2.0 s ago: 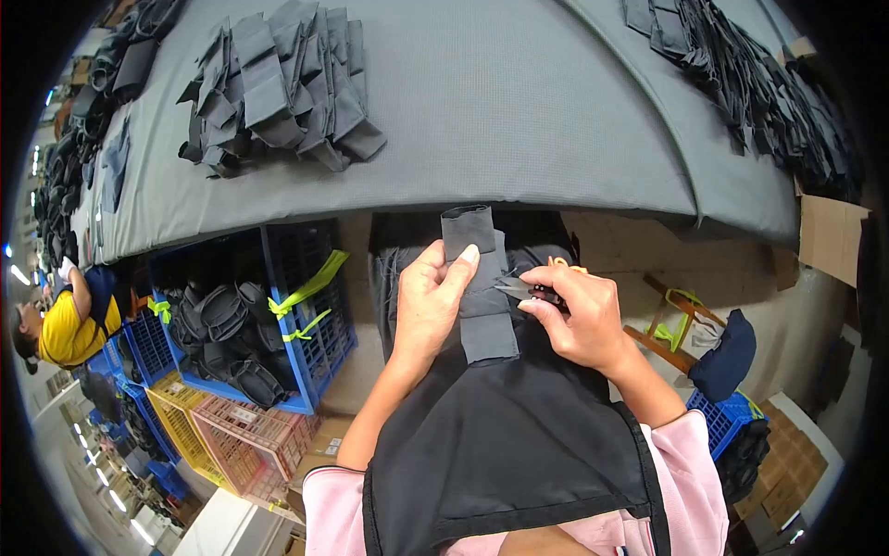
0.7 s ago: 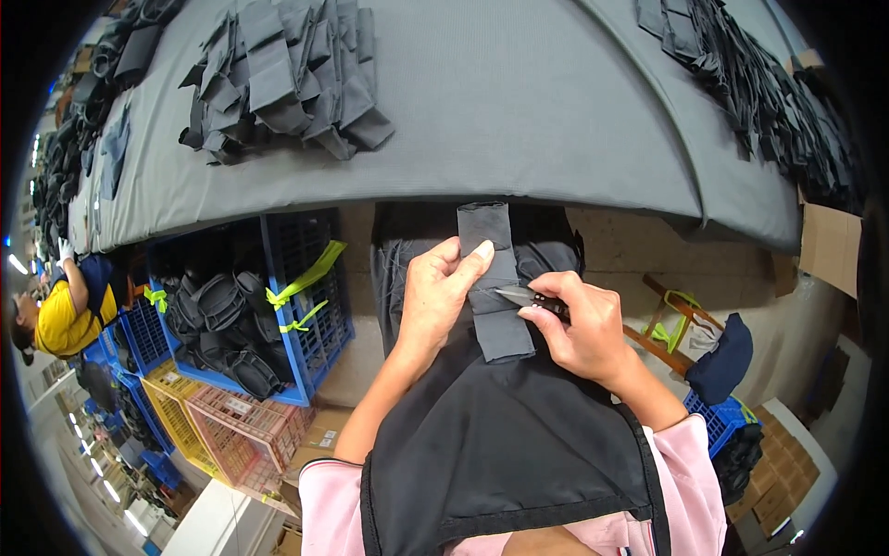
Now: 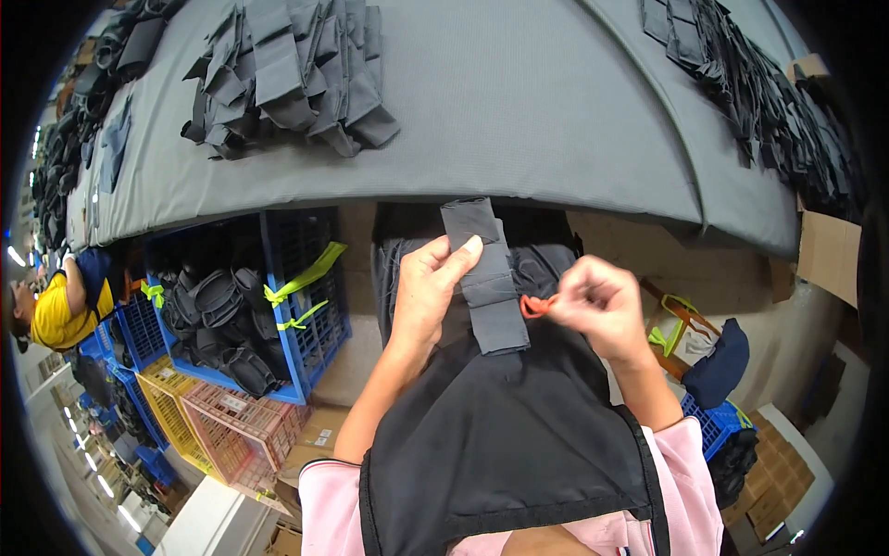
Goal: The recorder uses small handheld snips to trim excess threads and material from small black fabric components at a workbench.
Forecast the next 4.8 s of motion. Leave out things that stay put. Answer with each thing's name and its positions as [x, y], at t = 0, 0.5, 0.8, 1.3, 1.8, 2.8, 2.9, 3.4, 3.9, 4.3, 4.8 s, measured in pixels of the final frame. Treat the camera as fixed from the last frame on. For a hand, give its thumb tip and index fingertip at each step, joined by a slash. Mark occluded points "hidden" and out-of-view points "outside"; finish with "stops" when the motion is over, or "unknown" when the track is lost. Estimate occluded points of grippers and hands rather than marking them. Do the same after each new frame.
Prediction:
black thread snips with orange cord: [581, 295] [606, 283] [572, 253] [568, 226] [601, 172] outside outside [617, 108] [613, 206] [627, 186] [555, 180]
dark gray fabric strap with loops: [485, 277] [521, 299] [507, 264] [511, 234] [321, 103] [268, 51] stops
dark gray fabric strap with black backing: hidden hidden hidden outside outside outside outside [624, 15] [610, 100] [601, 133] [573, 146]
left hand: [477, 241]/[482, 252] [455, 299]/[477, 295] [459, 235]/[489, 244] [498, 265]/[503, 250] [227, 131]/[212, 111] [262, 71]/[274, 45] [276, 66]/[288, 42] [474, 101]/[493, 79] [595, 112]/[580, 118] [583, 187]/[565, 150] [532, 191]/[529, 140]
right hand: [551, 306]/[562, 304] [572, 280]/[565, 271] [551, 250]/[547, 261] [547, 234]/[538, 232] [584, 165]/[559, 171] outside outside [626, 105]/[614, 76] [614, 207]/[605, 186] [610, 177]/[608, 150] [550, 191]/[562, 138]

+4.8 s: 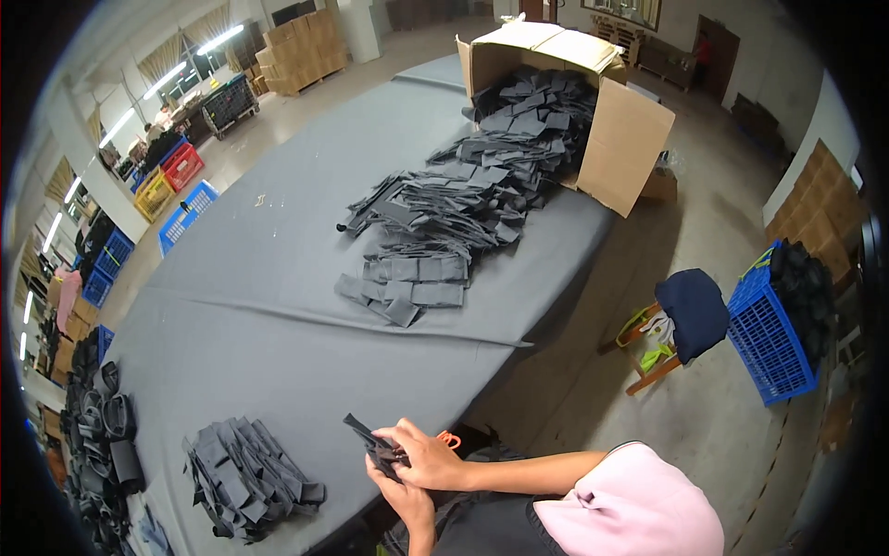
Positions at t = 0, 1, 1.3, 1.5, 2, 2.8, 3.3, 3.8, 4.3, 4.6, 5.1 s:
black thread snips with orange cord: [400, 453] [416, 469] [417, 482] [419, 435] [424, 484] [426, 498] [430, 509] [438, 508] [433, 512] [434, 509] [450, 482]
dark gray fabric strap with black backing: [376, 445] [412, 485] [414, 513] [405, 509] [406, 515] [407, 528] [405, 532] [409, 532] [412, 532] [412, 531] [397, 492]
left hand: [400, 465]/[374, 445] [394, 467]/[405, 465] [387, 469]/[405, 484] [376, 478]/[409, 489] [381, 481]/[415, 492] [389, 486]/[422, 500] [395, 488]/[429, 505] [399, 489]/[431, 507] [401, 489]/[433, 507] [401, 489]/[432, 505] [414, 497]/[393, 481]
right hand: [404, 460]/[382, 432] [414, 478]/[406, 466] [405, 480]/[405, 478] [404, 457]/[408, 458] [442, 485]/[417, 477] [442, 493]/[423, 490] [442, 504]/[425, 502] [453, 498]/[435, 498] [448, 500]/[432, 504] [446, 499]/[429, 498] [442, 494]/[434, 491]

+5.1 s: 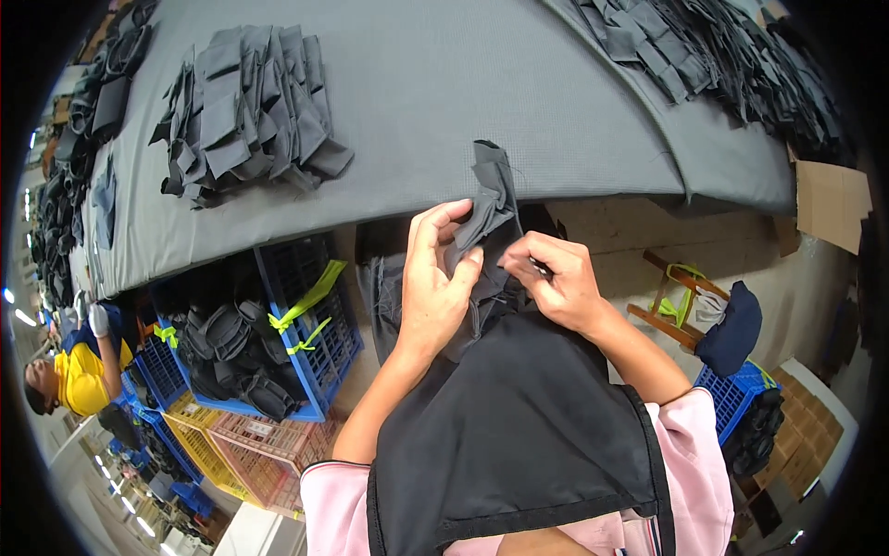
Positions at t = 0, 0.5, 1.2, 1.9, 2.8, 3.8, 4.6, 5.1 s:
black thread snips with orange cord: [536, 267] [516, 271] [495, 268] [495, 258] [471, 266] [474, 271] [476, 297] [467, 303]
dark gray fabric strap with black backing: [486, 236] [453, 231] [446, 224] [436, 216] [433, 226] [436, 229] [406, 228] [414, 236]
left hand: [476, 250]/[464, 209] [471, 269]/[433, 217] [468, 260]/[429, 221] [432, 230]/[452, 216] [406, 227]/[442, 203] [416, 240]/[446, 213] [376, 222]/[409, 197] [381, 228]/[415, 201]
right hand: [512, 272]/[508, 262] [517, 284]/[516, 251] [517, 282]/[506, 255] [489, 278]/[494, 246] [472, 278]/[475, 250] [479, 282]/[482, 257] [480, 305]/[481, 281] [478, 310]/[478, 296]

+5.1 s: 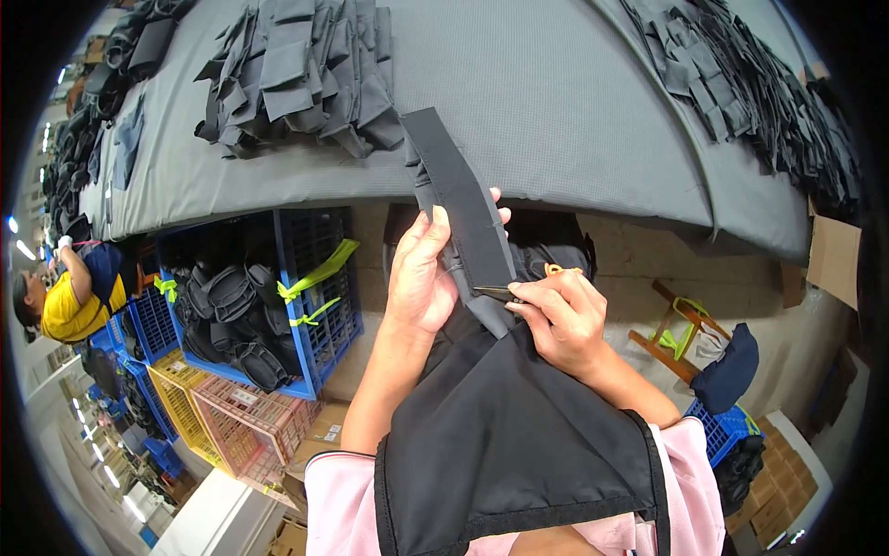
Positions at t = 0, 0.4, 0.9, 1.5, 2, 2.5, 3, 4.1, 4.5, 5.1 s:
black thread snips with orange cord: [506, 295] [507, 296] [550, 261] [542, 263] [544, 267] [542, 271] [547, 267] [550, 282] stops
dark gray fabric strap with black backing: [467, 220] [467, 218] [474, 219] [481, 223] [487, 231] [488, 232] [496, 229] [506, 231] stops
left hand: [437, 205]/[470, 186] [441, 204]/[477, 187] [444, 212]/[475, 226] [454, 212]/[486, 229] [465, 217]/[499, 226] [464, 217]/[501, 225] [475, 218]/[503, 214] [487, 223]/[512, 222] stops
right hand: [513, 304]/[519, 290] [512, 306]/[520, 286] [546, 269]/[560, 243] [549, 273]/[556, 249] [547, 278]/[554, 259] [544, 280]/[554, 260] [558, 274]/[563, 257] [554, 292]/[563, 271] stops

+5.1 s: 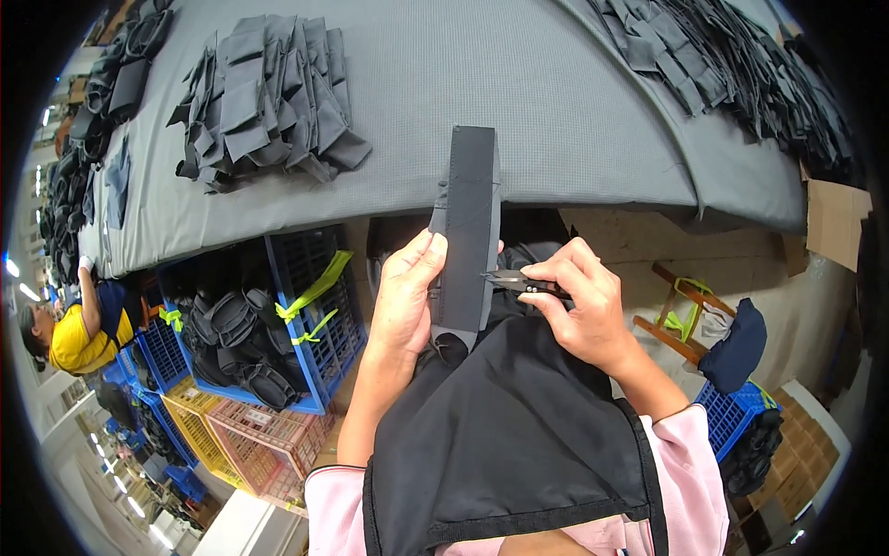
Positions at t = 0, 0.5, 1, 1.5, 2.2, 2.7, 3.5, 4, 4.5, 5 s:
black thread snips with orange cord: [524, 284] [514, 283] [473, 279] [463, 296] [504, 293] [523, 227] [529, 237] [508, 234] [550, 199] [565, 207]
dark gray fabric strap with black backing: [468, 238] [456, 230] [445, 241] [453, 245] [452, 246] [466, 251] [470, 255] [481, 258] [502, 264] [496, 274]
left hand: [445, 233]/[474, 226] [430, 228]/[460, 221] [442, 242]/[453, 262] [444, 247]/[460, 271] [430, 235]/[468, 211] [462, 249]/[480, 234] [461, 254]/[480, 246] [478, 259]/[495, 244] [487, 254]/[502, 215] [489, 228]/[509, 192]
right hand: [528, 294]/[535, 274] [517, 291]/[523, 269] [480, 289]/[484, 266] [470, 303]/[471, 284] [481, 310]/[480, 286] [526, 239]/[529, 210] [532, 245]/[535, 225] [519, 247]/[520, 221] [524, 214]/[525, 188] [569, 217]/[571, 184]

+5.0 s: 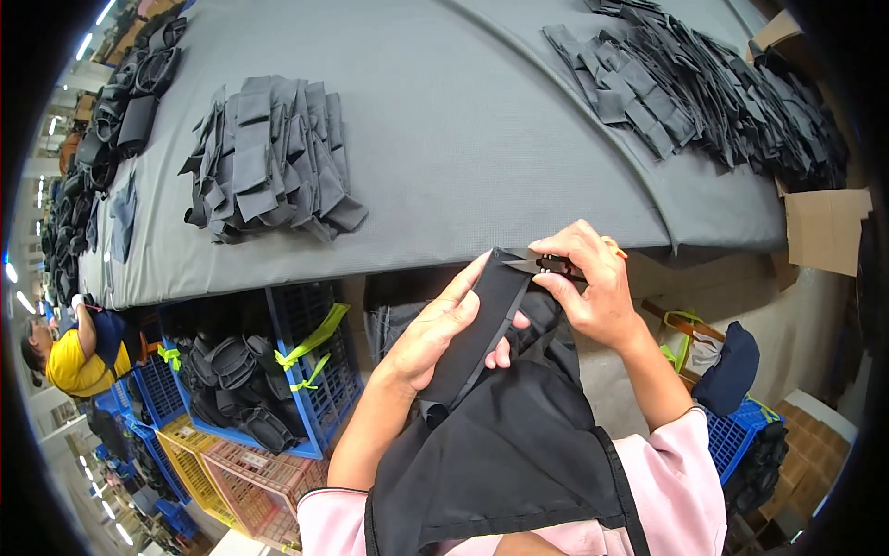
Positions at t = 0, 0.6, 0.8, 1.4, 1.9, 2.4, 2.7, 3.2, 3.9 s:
black thread snips with orange cord: [539, 265] [555, 266] [542, 284] [538, 286] [539, 293] [534, 258] [530, 237] [514, 306] [483, 297]
dark gray fabric strap with black backing: [479, 328] [480, 345] [482, 343] [485, 348] [479, 342] [492, 295] [473, 330] [467, 330] [463, 326]
left hand: [471, 290]/[491, 253] [483, 314]/[508, 280] [485, 315]/[507, 281] [487, 320]/[511, 286] [491, 321]/[502, 283] [501, 328]/[466, 243] [476, 341]/[488, 294] [473, 311]/[474, 293] [473, 313]/[472, 292]
right hand: [543, 274]/[543, 245] [557, 278]/[553, 256] [554, 290]/[546, 265] [550, 293]/[538, 281] [545, 299]/[543, 278] [510, 272]/[511, 245] [506, 258]/[502, 236] [517, 317]/[523, 295] [490, 302]/[492, 284]

